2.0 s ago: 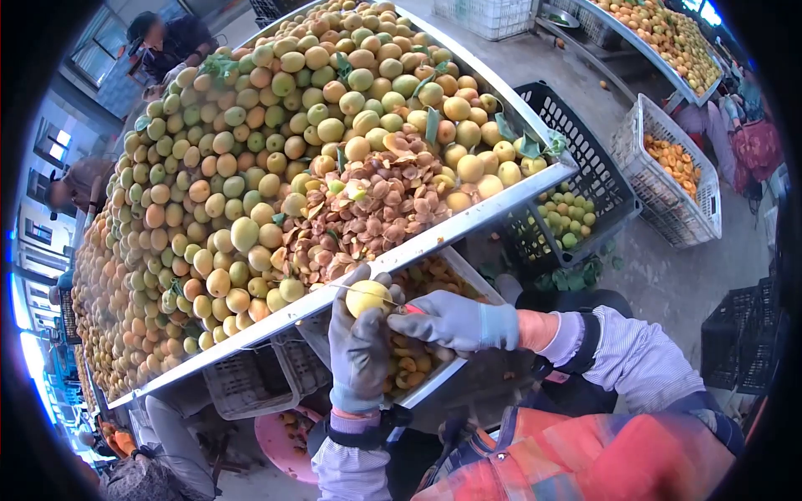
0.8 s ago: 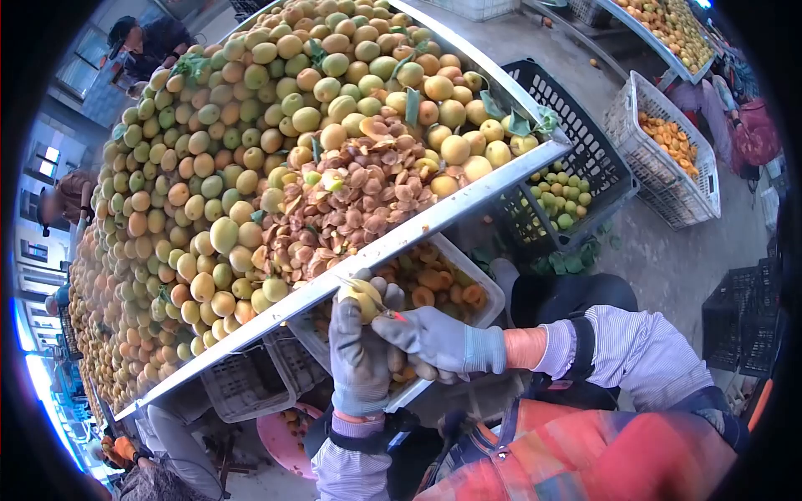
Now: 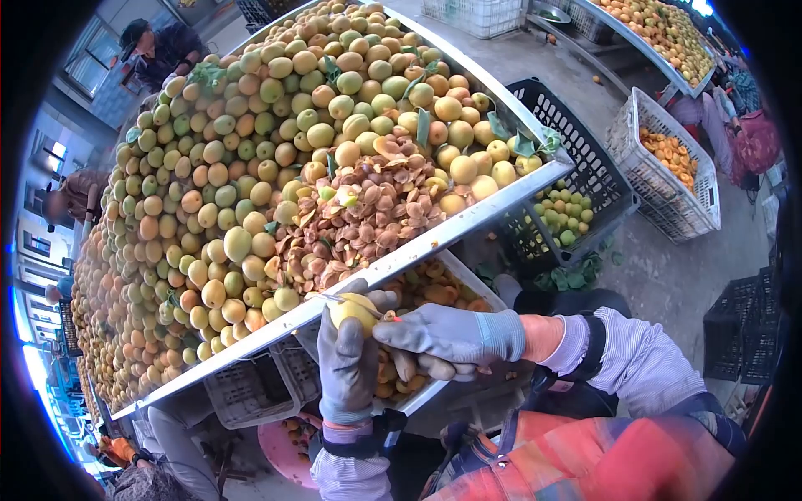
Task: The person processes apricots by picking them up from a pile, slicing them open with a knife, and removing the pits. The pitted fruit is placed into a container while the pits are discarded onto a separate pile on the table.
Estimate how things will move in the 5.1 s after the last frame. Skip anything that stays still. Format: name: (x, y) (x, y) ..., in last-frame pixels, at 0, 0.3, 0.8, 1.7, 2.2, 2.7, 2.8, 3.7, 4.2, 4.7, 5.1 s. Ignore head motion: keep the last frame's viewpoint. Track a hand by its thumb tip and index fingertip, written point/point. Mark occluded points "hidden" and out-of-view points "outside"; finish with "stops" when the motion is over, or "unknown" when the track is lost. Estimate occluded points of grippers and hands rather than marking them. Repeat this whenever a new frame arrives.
red-handled curved knife: (378, 316) (385, 316) (378, 319) (380, 316) (386, 327) (392, 337) (389, 338) (399, 345) (367, 275) (357, 270) (356, 272)
yellow apricot: (353, 313) (360, 308) (358, 310) (360, 311) (365, 313) (376, 324) (374, 323) (382, 322) (364, 326) (349, 317) (357, 319)
left hand: (343, 327)/(360, 286) (345, 314)/(366, 287) (336, 311)/(367, 288) (335, 312)/(374, 293) (345, 313)/(377, 295) (349, 320)/(389, 306) (347, 320)/(388, 305) (350, 322)/(387, 302) (356, 343)/(340, 298) (351, 319)/(334, 295) (345, 309)/(358, 302)
right hand: (381, 323)/(415, 372) (379, 321)/(397, 366) (371, 327)/(392, 367) (377, 329)/(412, 367) (382, 334)/(410, 374) (385, 348)/(406, 381) (383, 345)/(405, 382) (389, 361)/(414, 384) (370, 300)/(374, 296) (344, 292)/(357, 301) (345, 292)/(370, 302)

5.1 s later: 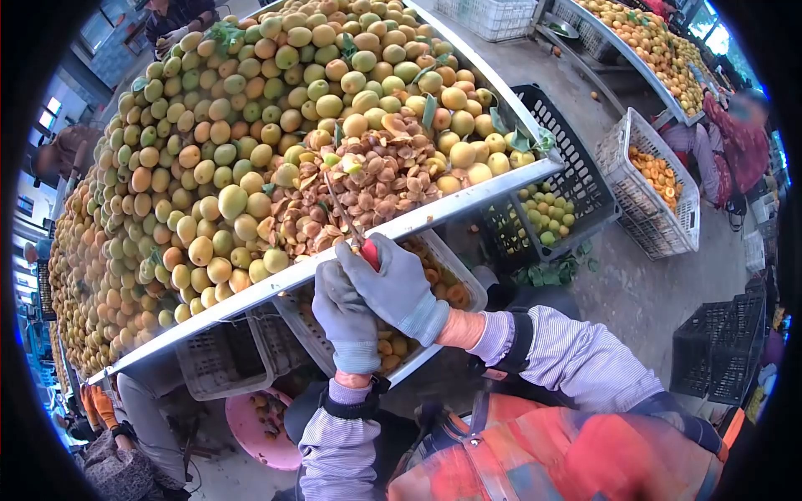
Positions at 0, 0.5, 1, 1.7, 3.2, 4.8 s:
red-handled curved knife: (356, 234) (349, 259) (365, 241) (333, 277) (406, 214) (368, 253)
yellow apricot: (352, 279) (359, 283) (366, 287) hidden (396, 322) (404, 344)
left hand: (340, 270)/(352, 266) (343, 271)/(361, 259) (341, 280)/(349, 259) (333, 275)/(358, 272) (418, 321)/(398, 289) (428, 349)/(417, 319)
right hand: (343, 253)/(365, 266) (348, 279)/(369, 273) (353, 264)/(369, 265) (344, 293)/(358, 275) (357, 262)/(365, 286) (350, 286)/(353, 309)

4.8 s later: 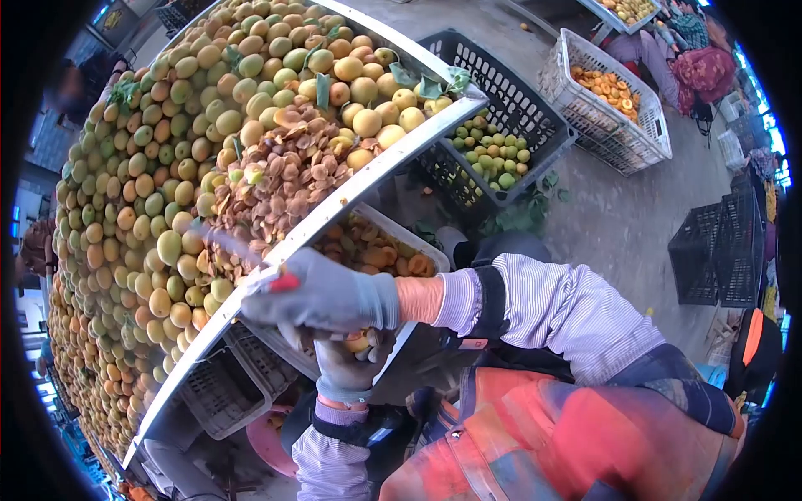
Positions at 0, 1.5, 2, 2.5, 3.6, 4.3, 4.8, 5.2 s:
red-handled curved knife: (261, 267) hidden hidden (298, 238) (260, 245) (256, 252) (266, 261) (272, 268)
yellow apricot: (356, 339) hidden hidden (312, 311) hidden hidden hidden hidden
yellow-green apricot: (169, 247) (169, 247) (169, 247) (169, 247) (166, 242) (237, 284) (258, 287) (266, 294)

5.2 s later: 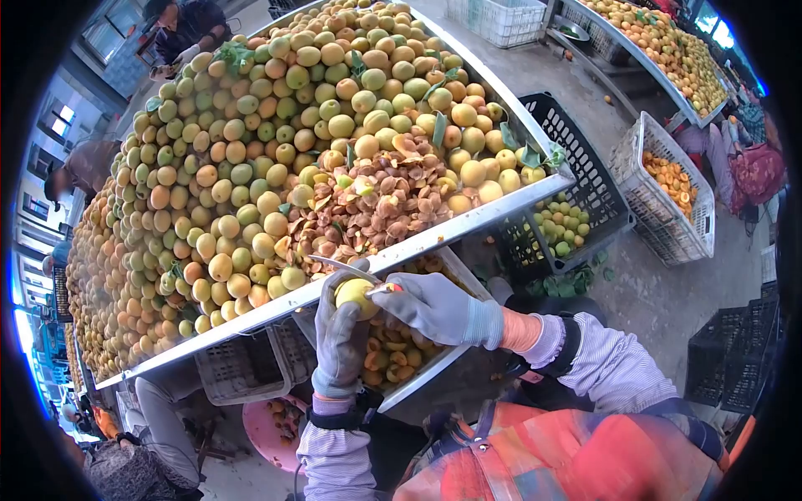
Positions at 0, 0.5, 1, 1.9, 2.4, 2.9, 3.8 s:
red-handled curved knife: (373, 281) (373, 296) (371, 301) (369, 309) (373, 308) stops
yellow-green apricot: (356, 299) (356, 309) (351, 317) (327, 300) (335, 300) (342, 288) (347, 291)
left hand: (346, 301)/(356, 268) (345, 302)/(356, 284) (321, 297)/(351, 284) (291, 289)/(331, 264) (302, 289)/(337, 268) (339, 292)/(343, 258) (337, 292)/(354, 262)
right hand: (381, 301)/(380, 302) (373, 311)/(383, 312) (387, 292)/(391, 345) (374, 325)/(390, 338) (375, 328)/(393, 330) (377, 320)/(396, 324) (371, 318)/(376, 318)

